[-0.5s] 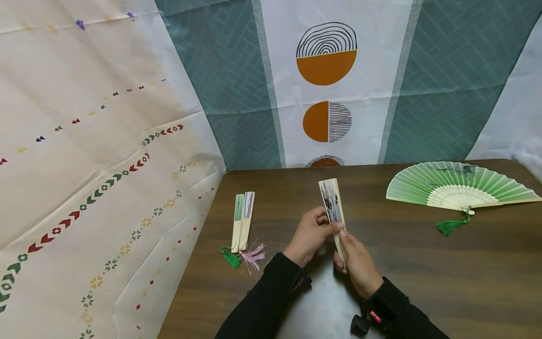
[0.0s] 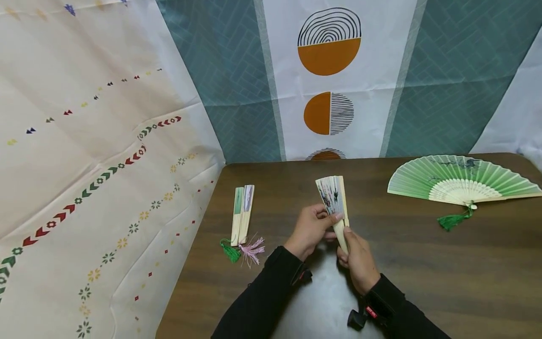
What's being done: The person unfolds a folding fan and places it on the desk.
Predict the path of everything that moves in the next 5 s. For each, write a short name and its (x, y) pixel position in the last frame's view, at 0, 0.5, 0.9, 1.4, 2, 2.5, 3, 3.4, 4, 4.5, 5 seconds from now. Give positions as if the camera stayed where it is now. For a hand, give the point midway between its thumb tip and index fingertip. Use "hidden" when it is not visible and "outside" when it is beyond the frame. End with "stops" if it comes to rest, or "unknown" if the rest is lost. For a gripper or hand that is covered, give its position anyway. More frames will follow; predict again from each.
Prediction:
grey folding fan with birds and blossoms: (336, 213) (339, 204) (344, 208) (348, 200) (349, 201) (351, 202) (352, 196) (354, 196) (356, 192) (356, 186) (357, 184)
left hand: (340, 215) (332, 209) (335, 214) (330, 207) (328, 206) (328, 204) (324, 202) (322, 205) (319, 203) stops
right hand: (339, 230) (341, 225) (338, 237) (346, 228) (346, 232) (347, 232) (350, 228) (354, 227) (356, 224) (359, 217) (362, 216)

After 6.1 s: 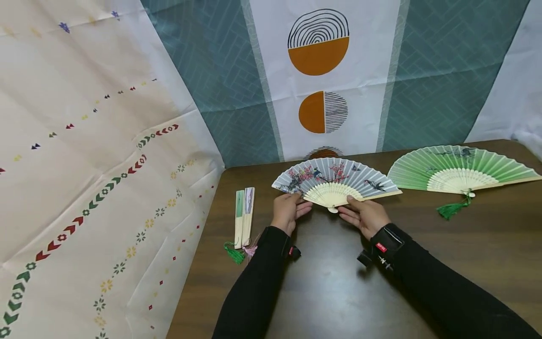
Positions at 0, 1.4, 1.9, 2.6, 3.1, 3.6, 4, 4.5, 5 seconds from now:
white folding fan with pink tassel: (248, 216) (248, 216) (269, 233) (265, 236) (329, 233) (328, 230) (336, 220) (338, 225) (341, 209)
right hand: (346, 197) (354, 227) (350, 239) (343, 239) (330, 230) (330, 232) (339, 220) (332, 240) (341, 227)

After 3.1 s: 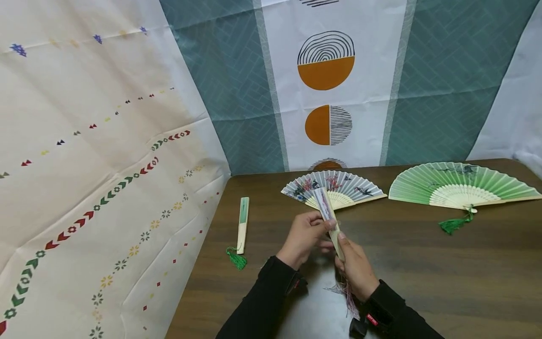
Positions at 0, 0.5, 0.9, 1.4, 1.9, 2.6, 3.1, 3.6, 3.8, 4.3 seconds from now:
white folding fan with pink tassel: (330, 223) (330, 223) (337, 215) (338, 219) (340, 204) (343, 197) (344, 198) (352, 190) (352, 190) (362, 188)
left hand: (334, 223) (333, 221) (325, 215) (323, 218) (312, 207) (303, 204) (301, 205) (304, 202) (305, 203) (309, 206)
right hand: (332, 236) (332, 238) (341, 227) (334, 245) (343, 233) (347, 228) (347, 226) (359, 219) (356, 221) (367, 218)

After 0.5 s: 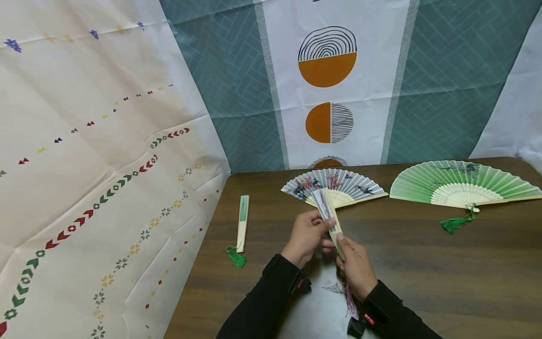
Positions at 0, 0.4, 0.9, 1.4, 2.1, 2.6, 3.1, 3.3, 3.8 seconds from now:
white folding fan with pink tassel: (331, 223) (338, 215) (339, 219) (341, 204) (344, 197) (345, 197) (353, 190) (353, 189) (364, 188)
left hand: (333, 220) (326, 214) (324, 217) (312, 206) (303, 203) (302, 204) (304, 201) (305, 202) (309, 205)
right hand: (332, 237) (342, 226) (334, 245) (343, 232) (348, 228) (348, 226) (360, 219) (356, 220) (368, 217)

